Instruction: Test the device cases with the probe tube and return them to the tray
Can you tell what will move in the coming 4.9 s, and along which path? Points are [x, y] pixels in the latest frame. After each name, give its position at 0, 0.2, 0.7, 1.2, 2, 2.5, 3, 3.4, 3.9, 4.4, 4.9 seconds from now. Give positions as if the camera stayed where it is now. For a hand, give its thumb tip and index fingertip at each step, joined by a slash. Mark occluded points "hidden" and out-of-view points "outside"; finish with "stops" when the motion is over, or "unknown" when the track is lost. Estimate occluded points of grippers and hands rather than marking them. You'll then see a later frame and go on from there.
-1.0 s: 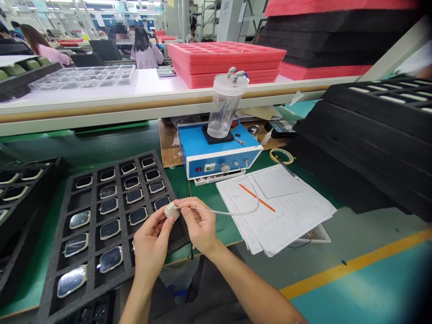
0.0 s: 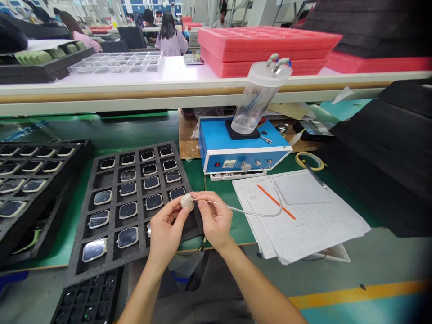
clear probe tube: [260, 214] [261, 213] [259, 218] [267, 212] [248, 180] [244, 196] [239, 195] [240, 196] [240, 196] [245, 196] [251, 196]
beige smartwatch case: [187, 202] [187, 202] [186, 202] [187, 221] stops
left hand: [191, 206]/[189, 197] [191, 206]/[188, 197] [187, 205]/[186, 195] [181, 208]/[185, 196] [178, 198]/[173, 193] [184, 202]/[182, 194] stops
right hand: [201, 200]/[194, 201] [201, 199]/[194, 200] [204, 200]/[197, 200] [210, 196]/[204, 195] [191, 173]/[187, 177] [194, 189]/[188, 190] [194, 191]/[188, 192] [193, 190]/[188, 192] [193, 190]/[188, 193] stops

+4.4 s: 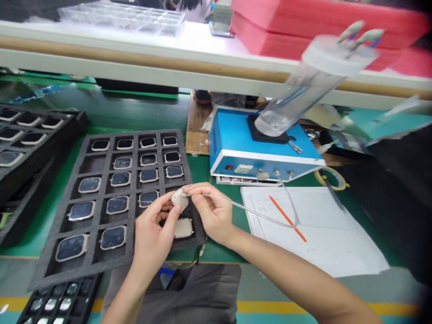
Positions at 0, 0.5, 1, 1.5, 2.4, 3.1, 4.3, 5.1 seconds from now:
clear probe tube: [267, 219] [273, 219] [272, 219] [272, 218] [271, 219] [272, 220] [269, 202] [264, 200]
beige smartwatch case: [174, 171] [174, 171] [174, 171] [174, 171] [174, 171] [174, 171] [174, 171] [177, 179]
left hand: [182, 206]/[180, 194] [183, 204]/[179, 194] [182, 204]/[179, 194] [182, 204]/[178, 193] [181, 205]/[179, 194] [181, 205]/[178, 194] [153, 198]/[149, 180] [182, 182]/[182, 178]
right hand: [195, 195]/[188, 198] [195, 193]/[187, 196] [194, 194]/[187, 197] [193, 194]/[186, 196] [193, 193]/[186, 197] [194, 194]/[186, 197] [200, 185]/[195, 188] [207, 179]/[201, 178]

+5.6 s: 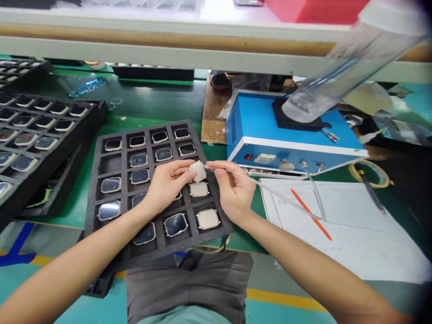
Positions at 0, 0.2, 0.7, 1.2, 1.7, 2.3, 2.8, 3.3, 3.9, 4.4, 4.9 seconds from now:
clear probe tube: [287, 200] [280, 200] [279, 198] [278, 198] [277, 198] [288, 201] [291, 202] [290, 201] stops

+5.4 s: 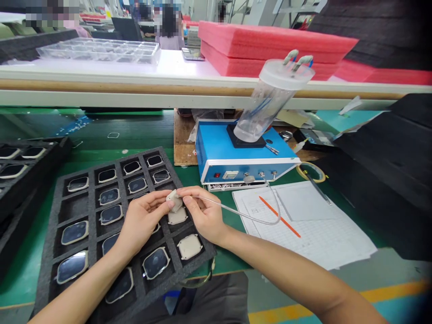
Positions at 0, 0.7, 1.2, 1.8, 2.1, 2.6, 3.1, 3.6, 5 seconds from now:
clear probe tube: [254, 220] [255, 219] [254, 219] [254, 220] [254, 220] [254, 220] [258, 226] [257, 212] [245, 216]
beige smartwatch case: [174, 200] [174, 199] [175, 200] [174, 201] [174, 201] [174, 201] [165, 197] [168, 195] hidden
beige smartwatch case: [161, 176] [161, 176] [161, 176] [161, 176] [161, 176] [161, 176] [161, 176] [161, 176] [173, 195]
left hand: [179, 202]/[175, 193] [180, 202]/[175, 193] [181, 203]/[176, 193] [179, 202]/[175, 193] [180, 203]/[176, 194] [179, 203]/[175, 193] [165, 191]/[167, 183] [162, 183]/[167, 175] [179, 201]/[174, 195]
right hand: [185, 198]/[178, 198] [186, 197]/[178, 198] [186, 197]/[178, 198] [185, 198]/[179, 198] [185, 198]/[178, 198] [185, 198]/[178, 198] [194, 195]/[188, 194] [195, 192]/[190, 193] [195, 196]/[189, 194]

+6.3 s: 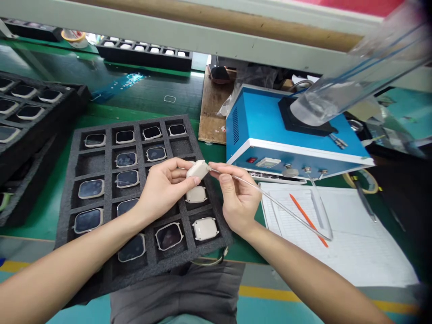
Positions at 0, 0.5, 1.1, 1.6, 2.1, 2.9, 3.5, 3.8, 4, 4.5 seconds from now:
clear probe tube: [294, 214] [298, 217] [299, 219] [300, 219] [299, 220] [299, 220] [298, 227] [301, 227] [300, 226] [314, 226]
beige smartwatch case: [198, 170] [198, 168] [198, 167] [198, 167] [199, 168] [199, 167] [181, 147] stops
beige smartwatch case: [177, 130] [177, 130] [177, 130] [177, 130] [177, 130] [177, 130] [177, 130] [177, 128] [176, 125] [190, 161]
left hand: [208, 180]/[199, 170] [209, 177]/[197, 168] [207, 177]/[197, 168] [209, 176]/[196, 167] [208, 177]/[196, 168] [209, 177]/[196, 168] [175, 138]/[179, 138] [178, 135]/[180, 130] [179, 136]/[179, 125] [198, 163]/[190, 150]

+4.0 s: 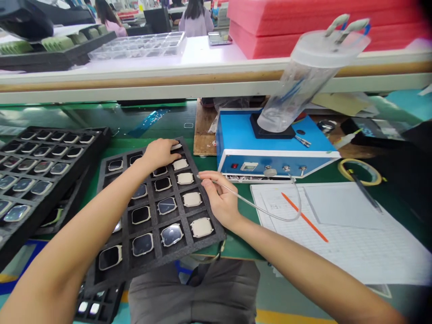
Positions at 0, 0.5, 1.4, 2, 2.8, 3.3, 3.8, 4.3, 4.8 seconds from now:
clear probe tube: [270, 215] [275, 212] [256, 204] [257, 203] [256, 203] [256, 203] [264, 208] stops
beige smartwatch case: [175, 147] [184, 173] stops
left hand: [179, 155]/[179, 146] [189, 174]/[185, 165] [196, 180]/[188, 177] [195, 180]/[187, 177] stops

